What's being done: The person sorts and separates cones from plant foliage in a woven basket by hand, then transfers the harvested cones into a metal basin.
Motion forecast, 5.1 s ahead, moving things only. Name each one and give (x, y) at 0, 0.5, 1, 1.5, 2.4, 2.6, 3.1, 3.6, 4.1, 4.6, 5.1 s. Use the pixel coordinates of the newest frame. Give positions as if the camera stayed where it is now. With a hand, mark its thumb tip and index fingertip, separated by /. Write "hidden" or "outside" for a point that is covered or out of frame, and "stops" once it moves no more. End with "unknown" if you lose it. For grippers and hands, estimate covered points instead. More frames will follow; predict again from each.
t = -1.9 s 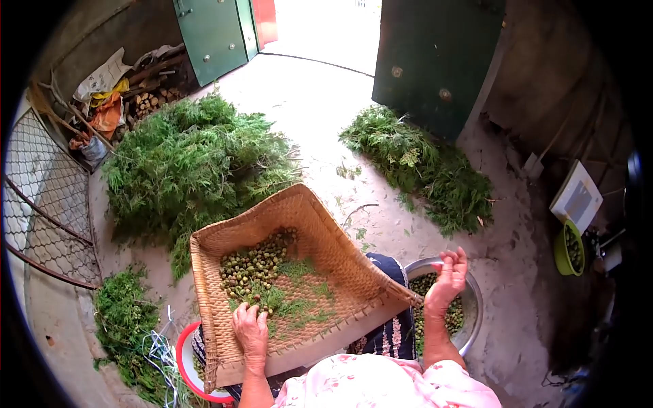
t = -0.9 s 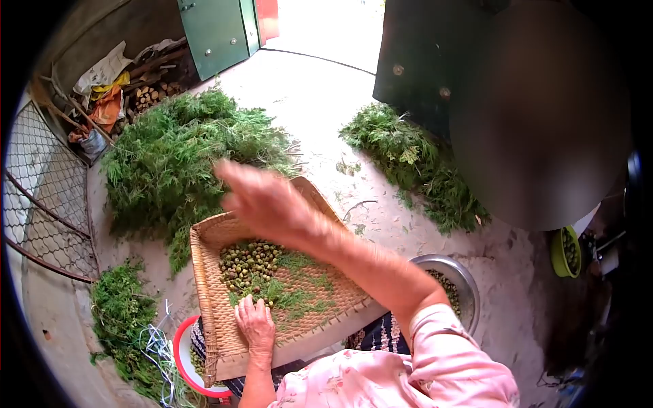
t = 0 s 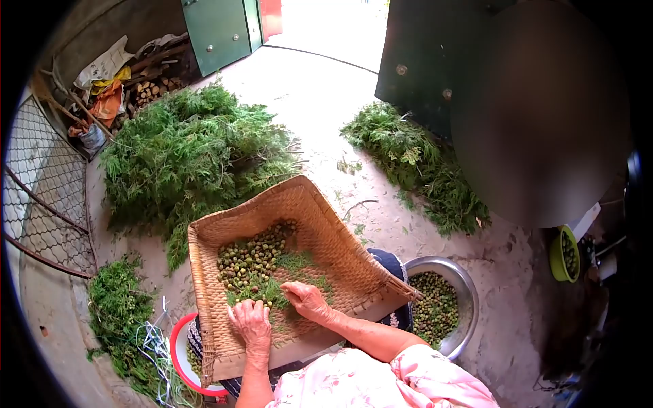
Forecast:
left hand: (268, 310)/(262, 305) (265, 309)/(264, 306) (257, 308)/(252, 302) (286, 309)/(282, 304) (266, 324)/(260, 315) (270, 319)/(266, 312) (295, 307)/(292, 296) (277, 315)/(272, 308) (280, 295)/(280, 289) stops
right hand: (286, 295)/(283, 285) (232, 223)/(227, 169) (264, 286)/(262, 284) (286, 289)/(275, 297) (296, 282)/(288, 283) (297, 283)/(289, 283) (296, 282)/(287, 294) (298, 282)/(289, 286) stops

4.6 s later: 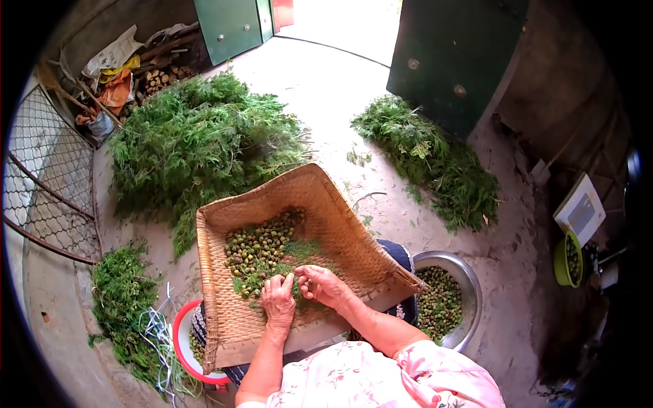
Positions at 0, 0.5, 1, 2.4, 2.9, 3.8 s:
left hand: (288, 287)/(290, 275) (288, 285)/(287, 276) (290, 284)/(289, 274) (274, 282)/(269, 274) (297, 275)/(296, 274) (289, 272)/(290, 273)

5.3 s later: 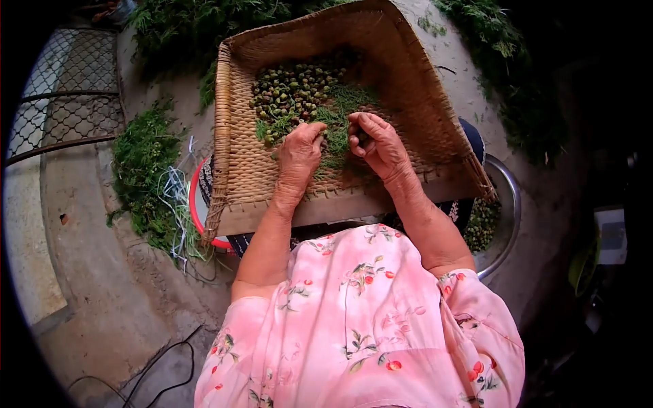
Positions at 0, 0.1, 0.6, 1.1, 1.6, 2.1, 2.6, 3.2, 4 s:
left hand: (319, 134)/(322, 129) (313, 133)/(315, 126) (331, 133)/(328, 126) (324, 133)/(327, 124) (348, 126)/(350, 118) (306, 139)/(306, 131) (313, 128)/(310, 126) (296, 128)/(293, 124) (303, 129)/(299, 122)

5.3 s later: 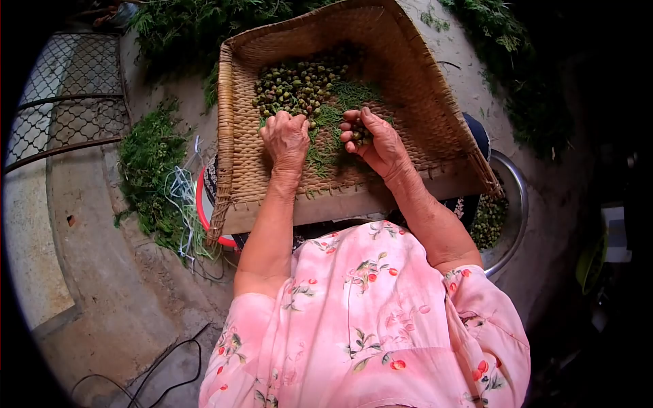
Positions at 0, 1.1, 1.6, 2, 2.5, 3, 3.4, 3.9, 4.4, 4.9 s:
left hand: (305, 121)/(301, 120) (344, 120)/(344, 112) (289, 133)/(284, 127) (286, 128)/(285, 124) (286, 116)/(289, 116) (299, 141)/(291, 135) (272, 123)/(276, 123) (312, 138)/(305, 136) (287, 114)/(306, 110) (290, 110)/(322, 109)

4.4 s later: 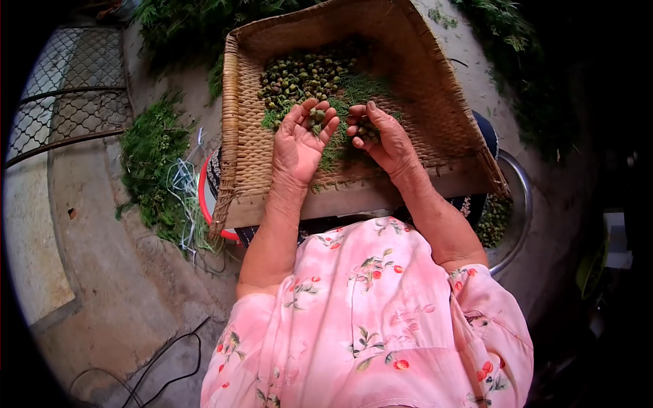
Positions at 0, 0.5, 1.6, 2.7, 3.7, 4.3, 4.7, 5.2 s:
left hand: (294, 106)/(313, 102) (298, 102)/(329, 102) (306, 104)/(333, 93) (259, 111)/(263, 109) (387, 183)/(387, 156) (318, 120)/(317, 112) (335, 117)/(335, 110) (350, 121)/(352, 118)
right hand: (370, 102)/(355, 109) (339, 140)/(331, 131) (385, 102)/(366, 113) (546, 203)/(536, 196) (393, 109)/(390, 104) (370, 118)/(354, 114) (383, 140)/(379, 134) (404, 97)/(396, 95)

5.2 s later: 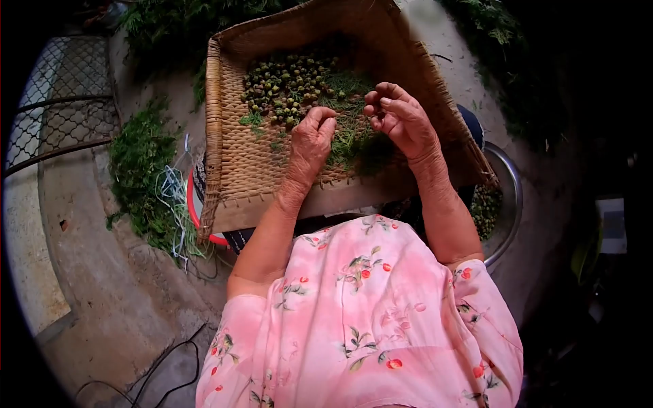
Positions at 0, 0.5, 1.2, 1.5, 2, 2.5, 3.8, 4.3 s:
handful of green cones: (380, 108) (373, 116) (364, 127) (384, 118) (376, 121) stops
left hand: (333, 119)/(335, 116) (346, 153)/(345, 147) (367, 128)/(367, 103) (344, 103)/(344, 88) (342, 103)/(343, 99) (370, 113)/(371, 102) (324, 94)/(317, 83) (328, 93)/(327, 83)
right hand: (386, 92)/(378, 91) (357, 146)/(357, 142) (374, 98)/(357, 110) (389, 91)/(376, 101) (379, 97)/(368, 103) (386, 95)/(363, 106) (379, 96)/(363, 107) (377, 95)/(362, 107)

